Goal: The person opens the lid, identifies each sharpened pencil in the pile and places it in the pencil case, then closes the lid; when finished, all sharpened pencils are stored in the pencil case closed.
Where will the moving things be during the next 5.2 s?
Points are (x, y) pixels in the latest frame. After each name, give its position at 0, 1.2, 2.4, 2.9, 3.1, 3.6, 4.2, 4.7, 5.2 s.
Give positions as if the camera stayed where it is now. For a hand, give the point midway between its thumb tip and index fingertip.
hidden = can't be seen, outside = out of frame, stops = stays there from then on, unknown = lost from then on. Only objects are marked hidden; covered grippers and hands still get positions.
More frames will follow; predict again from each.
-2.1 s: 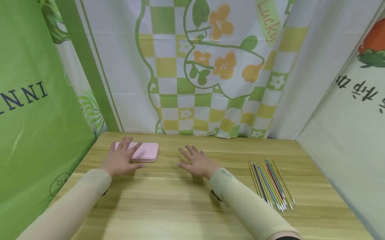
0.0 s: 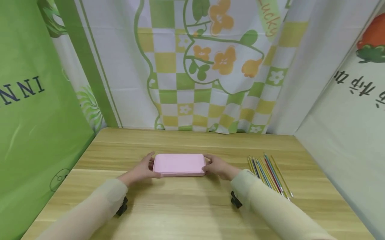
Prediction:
pink pencil case: (179, 165) (186, 173) (185, 169) (186, 171) (190, 170) (194, 169) stops
left hand: (161, 163) (168, 171) (171, 166) (172, 170) (172, 170) (175, 177) (180, 174) stops
right hand: (205, 162) (209, 171) (194, 168) (196, 166) (198, 157) (204, 145) (203, 140) (220, 140) (233, 147)

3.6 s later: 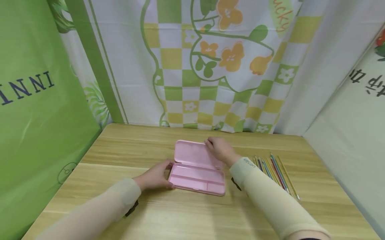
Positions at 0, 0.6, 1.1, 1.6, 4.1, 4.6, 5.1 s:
right hand: (208, 144) (208, 139) (225, 139) (239, 147) unknown

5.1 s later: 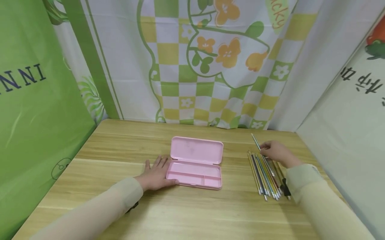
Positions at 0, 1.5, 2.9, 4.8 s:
teal pencil: (263, 155) (199, 157) hidden hidden
right hand: (262, 150) (199, 157) (204, 162) unknown

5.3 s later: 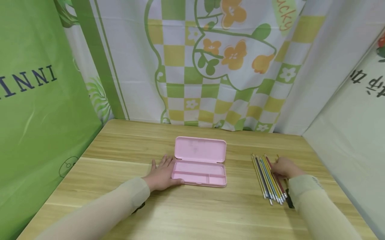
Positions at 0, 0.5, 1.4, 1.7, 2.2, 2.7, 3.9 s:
red pencil: hidden hidden (222, 148) (211, 152) (201, 160) (201, 163) (199, 171)

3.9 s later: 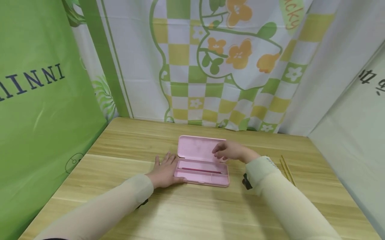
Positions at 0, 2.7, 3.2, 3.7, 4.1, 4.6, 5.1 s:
teal pencil: hidden hidden hidden (268, 163) (252, 152) (244, 148) (224, 151)
right hand: (217, 155) (269, 163) unknown

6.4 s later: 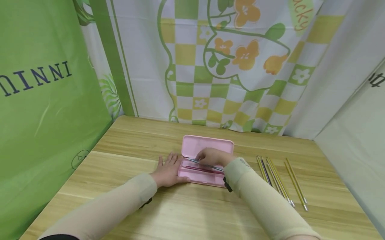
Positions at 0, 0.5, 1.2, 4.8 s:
right hand: (200, 162) (202, 165) (215, 161) (261, 150)

